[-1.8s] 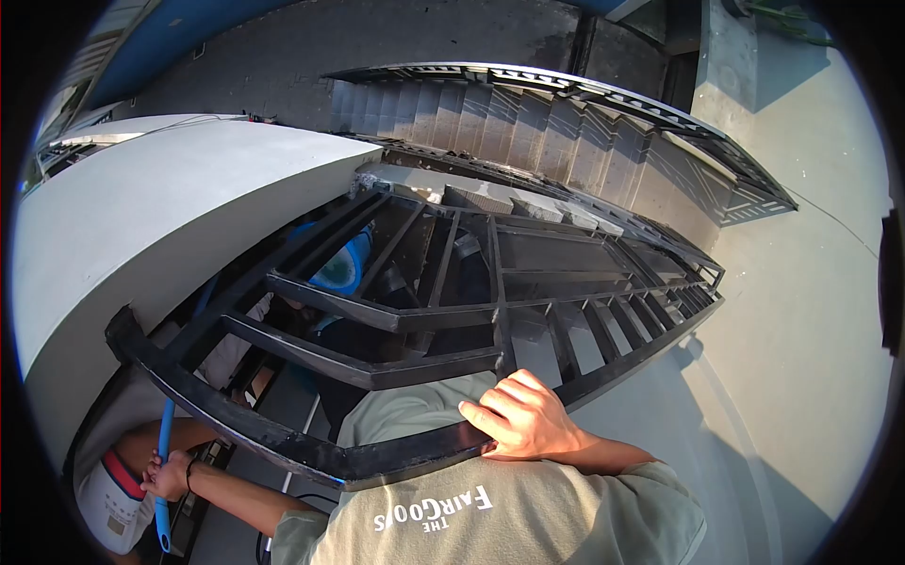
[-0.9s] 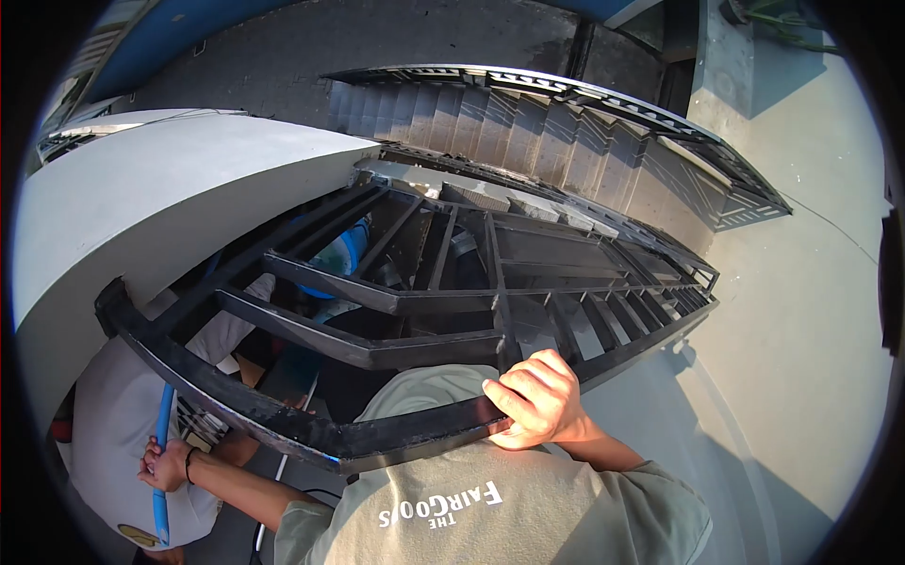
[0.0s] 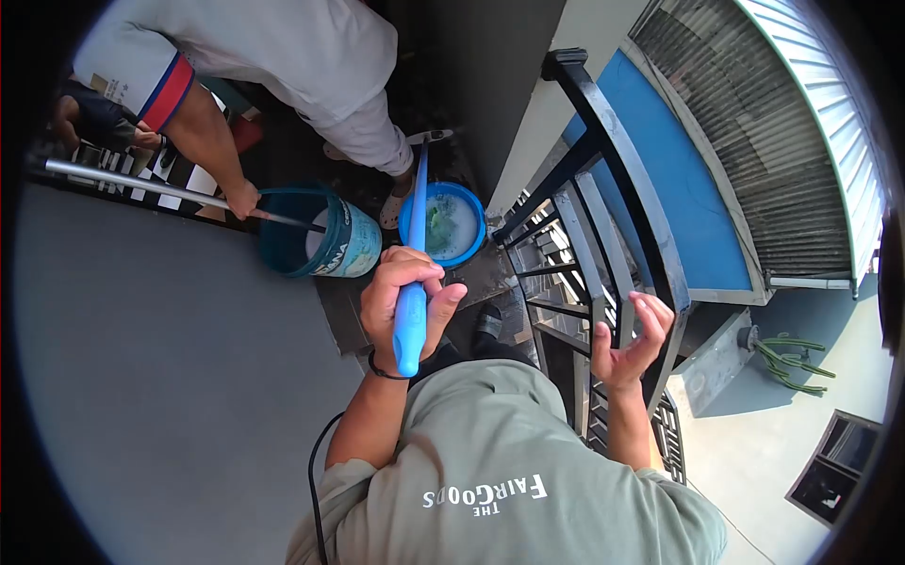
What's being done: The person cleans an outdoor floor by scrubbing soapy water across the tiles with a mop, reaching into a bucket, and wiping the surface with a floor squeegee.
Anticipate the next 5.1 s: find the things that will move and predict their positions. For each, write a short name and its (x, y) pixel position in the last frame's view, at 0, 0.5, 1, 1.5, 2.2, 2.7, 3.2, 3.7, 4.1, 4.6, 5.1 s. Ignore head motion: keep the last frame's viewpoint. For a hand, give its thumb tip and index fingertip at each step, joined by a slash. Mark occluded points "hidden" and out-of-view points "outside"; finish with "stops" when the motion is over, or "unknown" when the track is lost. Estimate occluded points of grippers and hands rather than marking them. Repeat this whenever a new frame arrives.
blue-handled floor scrub brush: (419, 219) (384, 251) (389, 194) (395, 138) (392, 138) (400, 119) (399, 111) (416, 156) (396, 122) (387, 81) (415, 129)
dark-framed glass door with silver handle: hidden hidden (237, 2) (237, 2) outside outside outside outside (178, 14) (165, 61) (159, 60)
left hand: (458, 284)/(433, 270) (351, 425)/(321, 369) unknown
right hand: (598, 324)/(635, 302) (377, 257)/(382, 268) unknown

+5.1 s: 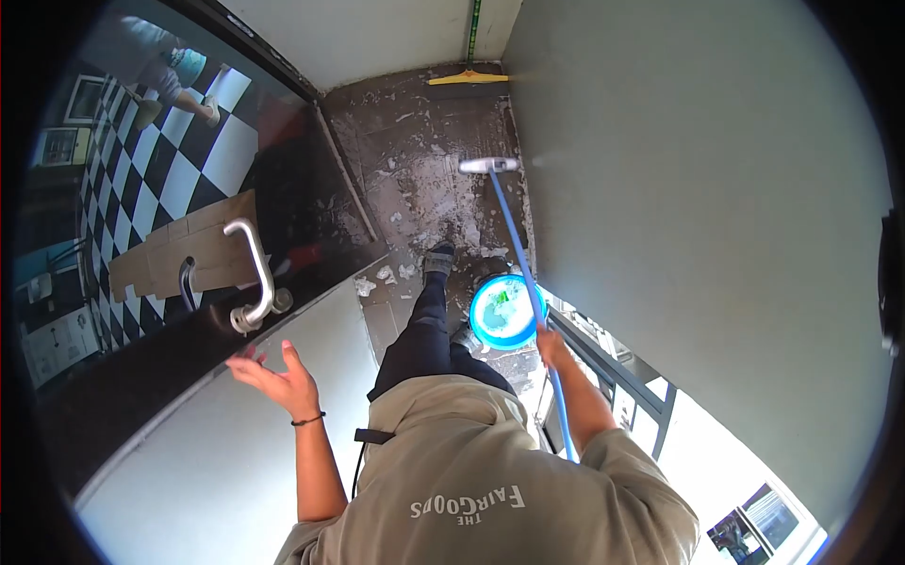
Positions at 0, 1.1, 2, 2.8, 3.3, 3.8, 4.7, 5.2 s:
blue-handled floor scrub brush: (533, 294) (442, 183) (407, 214) (413, 263) (395, 280) (397, 275) (391, 301) (362, 236)
left hand: (281, 343)/(224, 354) (224, 282)/(205, 273) (448, 337)/(420, 291) (393, 348)/(404, 342) (385, 343)/(388, 339) (388, 352)/(391, 348) (381, 407)/(381, 385) (384, 378)/(394, 370)
right hand: (539, 325)/(539, 339) (457, 199)/(468, 213) (395, 199)/(399, 209) (518, 311)/(511, 311) (471, 200)/(459, 195) (521, 313)/(516, 313) (387, 311)/(382, 324) (371, 212)/(368, 230)

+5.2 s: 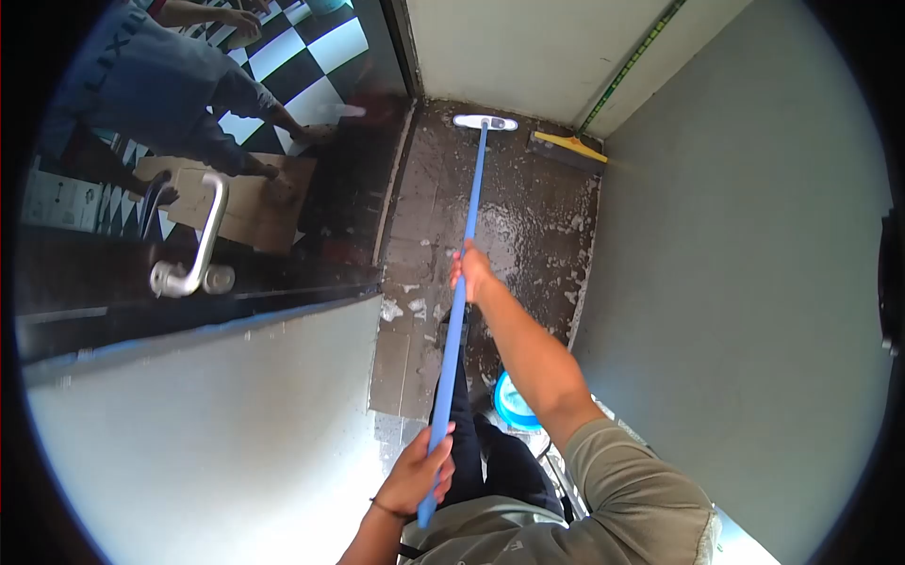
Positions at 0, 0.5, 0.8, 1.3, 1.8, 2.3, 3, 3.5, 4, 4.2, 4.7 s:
blue-handled floor scrub brush: (465, 261) (422, 239) (422, 228) (418, 244) (422, 186) (403, 214) (397, 284) (418, 296) (423, 296) (439, 262) (483, 193)
left hand: (448, 444)/(457, 435) (379, 405)/(385, 418) (379, 409)/(383, 428) (363, 425)/(368, 447) (376, 361)/(376, 384) (359, 409)/(360, 415) (359, 484)/(361, 490) (355, 478)/(356, 498) (341, 495)/(343, 498) (358, 477)/(357, 475) (458, 331)/(441, 330)
right hand: (467, 239)/(457, 257) (420, 247)/(424, 263) (412, 251)/(418, 269) (406, 269)/(412, 282) (420, 201)/(419, 219) (395, 229)/(402, 240) (385, 303)/(397, 317) (402, 316)/(411, 331) (401, 328)/(404, 346) (436, 272)/(444, 290) (667, 13)/(685, 23)

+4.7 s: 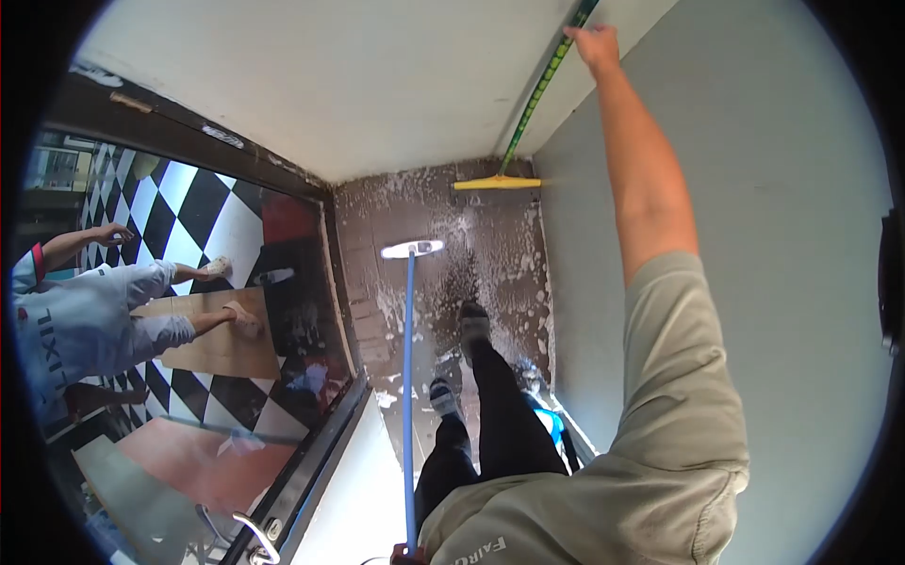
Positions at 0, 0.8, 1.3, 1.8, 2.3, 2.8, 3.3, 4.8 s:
blue-handled floor scrub brush: (407, 381) (387, 417) (386, 430) (425, 397) (443, 345) (373, 193) (452, 27) (598, 30)
yellow floor squeegee with green handle: (542, 85) (647, 361) (629, 413) (632, 420) stops
left hand: (422, 526)/(414, 519) (374, 533)/(364, 521) (374, 530)/(367, 525) (409, 531)/(398, 530) outside unknown
right hand: (568, 32)/(599, 32) (705, 374)/(691, 388) (684, 434)/(670, 446) (416, 392)/(415, 402) (443, 258)/(441, 260) (443, 191)/(440, 194) (469, 101)/(469, 102) (546, 79)/(547, 80)

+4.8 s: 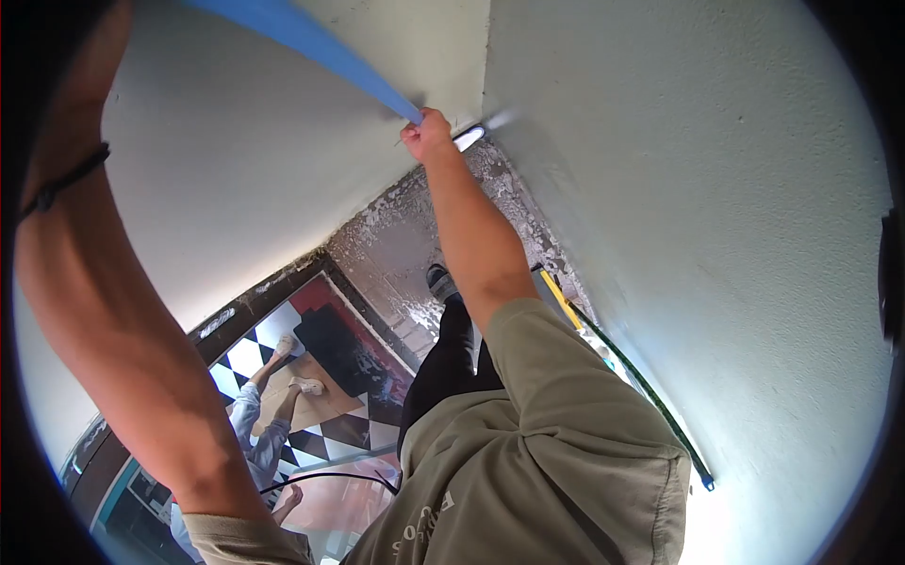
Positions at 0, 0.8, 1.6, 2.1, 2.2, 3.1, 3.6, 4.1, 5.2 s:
blue-handled floor scrub brush: (402, 107) (404, 113) (379, 133) (396, 119) (381, 133) (387, 143) (421, 463) (452, 425) (513, 367)
right hand: (420, 113)/(421, 116) (410, 119)/(414, 121) (394, 134)/(394, 136) (406, 121)/(408, 124) (386, 139)/(388, 141) (398, 134)/(399, 137) (413, 316)/(417, 321) (446, 364)/(450, 366) (523, 355)/(530, 366)

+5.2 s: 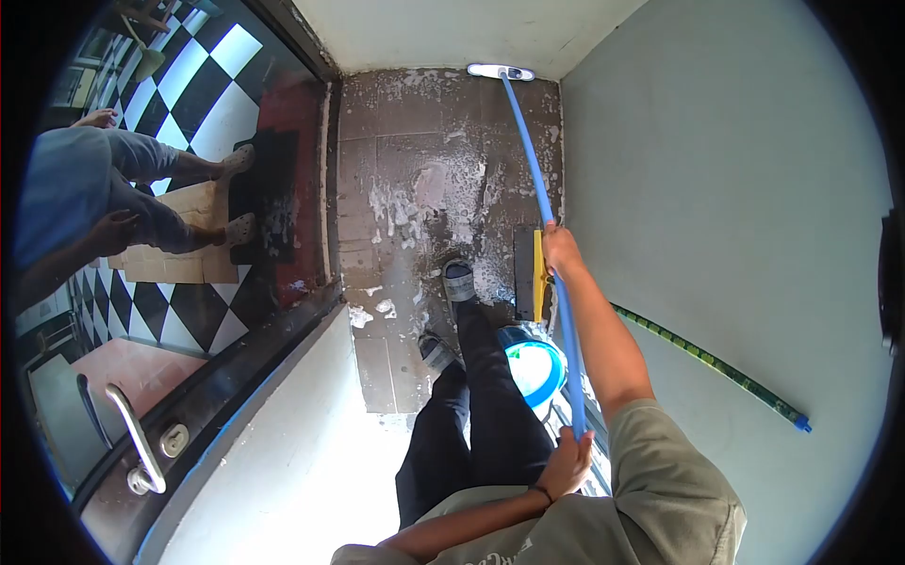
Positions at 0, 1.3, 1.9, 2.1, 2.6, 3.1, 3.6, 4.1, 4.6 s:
blue-handled floor scrub brush: (546, 212) (638, 49) outside outside outside outside outside outside outside
left hand: (593, 438)/(578, 442) (868, 286)/(877, 225) unknown
right hand: (551, 221)/(546, 246) (608, 72)/(596, 79) outside outside outside outside/(582, 2) outside/(544, 7) outside/(470, 13) (335, 33)/(362, 34)

